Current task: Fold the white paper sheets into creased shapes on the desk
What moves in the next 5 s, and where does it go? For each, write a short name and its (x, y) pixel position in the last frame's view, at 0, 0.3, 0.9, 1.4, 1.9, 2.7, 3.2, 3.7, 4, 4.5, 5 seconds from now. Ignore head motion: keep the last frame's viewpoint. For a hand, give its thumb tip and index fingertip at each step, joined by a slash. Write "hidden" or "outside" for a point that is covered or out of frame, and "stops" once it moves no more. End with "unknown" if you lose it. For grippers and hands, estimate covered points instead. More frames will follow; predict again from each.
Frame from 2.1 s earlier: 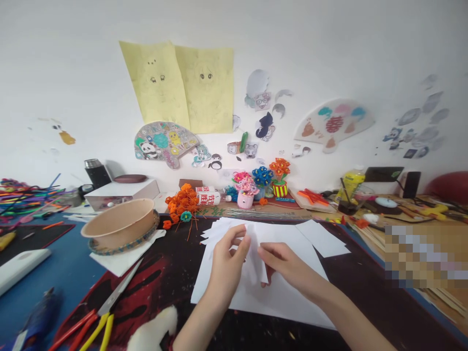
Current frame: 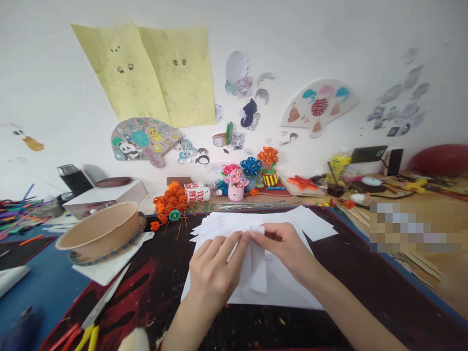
folded white paper strip: (257, 258) (260, 260) (251, 256) (252, 242) (263, 234) (263, 234) stops
left hand: (238, 248)/(252, 238) (242, 239)/(246, 239) (243, 234)/(242, 238) (231, 226)/(232, 228) (244, 233)/(241, 238) (246, 234)/(242, 241) (248, 235)/(244, 242) (244, 232)/(241, 245) (244, 232)/(241, 243) (248, 234)/(243, 246) (248, 235)/(242, 249)
right hand: (251, 232)/(265, 248) (249, 235)/(263, 252) (245, 243)/(267, 254) (255, 231)/(253, 216) (250, 231)/(250, 235) (249, 232)/(249, 248) (247, 233)/(250, 251) (246, 235)/(248, 247) (248, 232)/(251, 247) (252, 228)/(255, 243) (251, 230)/(254, 246)

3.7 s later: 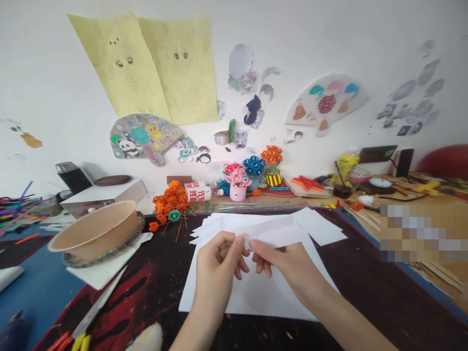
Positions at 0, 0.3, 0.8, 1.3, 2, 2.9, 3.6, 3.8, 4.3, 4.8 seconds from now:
right hand: (250, 240)/(252, 253) (253, 236)/(255, 254) (257, 233)/(259, 248) (257, 235)/(259, 252) (252, 241)/(253, 253) (251, 242)/(256, 258) (254, 244)/(257, 250) stops

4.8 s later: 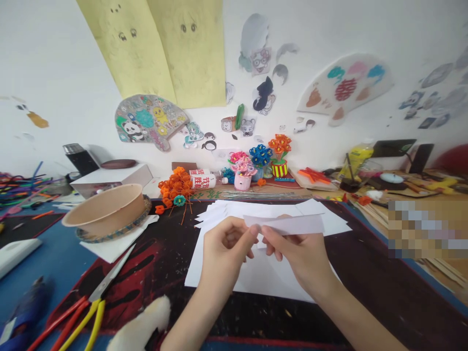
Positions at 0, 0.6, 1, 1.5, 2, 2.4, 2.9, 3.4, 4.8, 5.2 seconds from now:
folded white paper strip: (284, 224) (285, 227) (283, 229) (287, 227) (287, 226) (285, 225) (284, 225) (278, 222) (273, 220) (262, 206)
left hand: (261, 227)/(254, 239) (259, 225)/(253, 240) (260, 227)/(258, 242) (259, 227)/(257, 238) (257, 228)/(260, 242) (250, 219)/(258, 236) (256, 225)/(253, 237) stops
right hand: (262, 227)/(264, 236) (260, 229)/(263, 239) (260, 232)/(260, 235) (265, 230)/(269, 242) (264, 228)/(270, 242) (264, 226)/(269, 235) (261, 226)/(266, 237) (257, 229)/(261, 238) (257, 233)/(258, 246) (264, 218)/(267, 237)

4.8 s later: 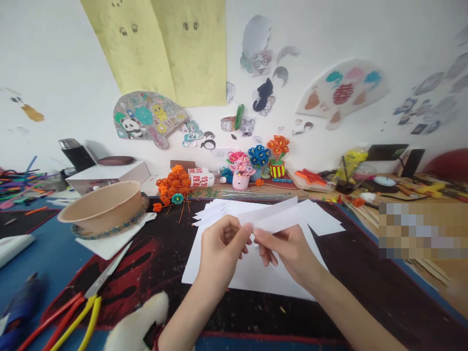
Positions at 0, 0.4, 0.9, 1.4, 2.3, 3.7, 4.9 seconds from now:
folded white paper strip: (271, 218) (261, 205) (265, 212) (273, 210) (263, 203) (258, 204) (266, 207)
left hand: (254, 225)/(245, 238) (256, 226)/(249, 241) (250, 232)/(255, 212) (248, 239)/(261, 237) (251, 228)/(252, 218) (256, 225)/(256, 238) (255, 228)/(255, 247)
right hand: (254, 231)/(256, 244) (262, 217)/(264, 235) (267, 220)/(274, 236) (272, 217)/(275, 234) (260, 226)/(260, 237) (256, 229)/(260, 241) (258, 231)/(258, 240)

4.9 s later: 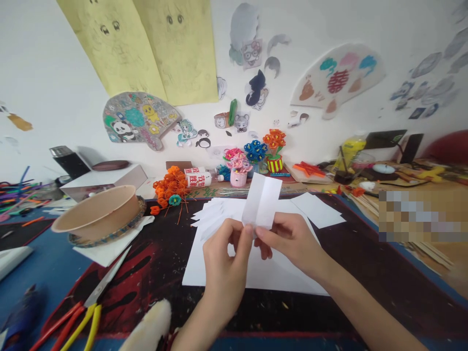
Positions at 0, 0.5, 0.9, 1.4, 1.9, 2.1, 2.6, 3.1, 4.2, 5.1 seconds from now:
folded white paper strip: (262, 205) (265, 206) (266, 206) (270, 210) (270, 213) (269, 214) (271, 212) (276, 207) (279, 203) (272, 202)
left hand: (251, 227)/(252, 247) (254, 229)/(255, 249) (256, 229)/(255, 250) (258, 229)/(259, 248) (255, 229)/(254, 249) (253, 230)/(251, 251) (249, 226)/(257, 258) (266, 237)/(265, 259) (258, 230)/(265, 257) (262, 232)/(261, 248)
right hand: (254, 230)/(254, 239) (255, 232)/(258, 242) (256, 234)/(259, 243) (261, 237)/(265, 247) (260, 241)/(264, 250) (259, 246)/(263, 253) (263, 243)/(266, 250) (266, 235)/(272, 247) (266, 228)/(273, 242) (259, 225)/(265, 236)

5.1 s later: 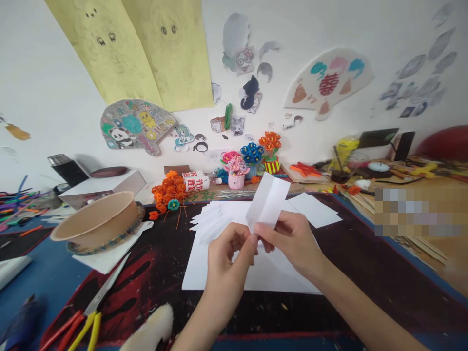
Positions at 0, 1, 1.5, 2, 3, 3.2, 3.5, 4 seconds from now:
folded white paper strip: (267, 205) (248, 237) (251, 249) (253, 254) (262, 256) (263, 257) (264, 253) (266, 249)
left hand: (258, 234)/(257, 249) (241, 220)/(235, 245) (248, 228)/(245, 245) (247, 230)/(246, 242) (242, 233)/(251, 229) (247, 235)/(254, 230) (248, 231)/(249, 238) (254, 232)/(253, 237)
right hand: (254, 227)/(261, 237) (246, 271)/(252, 266) (248, 234)/(253, 244) (249, 231)/(250, 242) (253, 222)/(253, 237) (254, 221)/(247, 229) (252, 223)/(244, 228) (253, 221)/(243, 226)

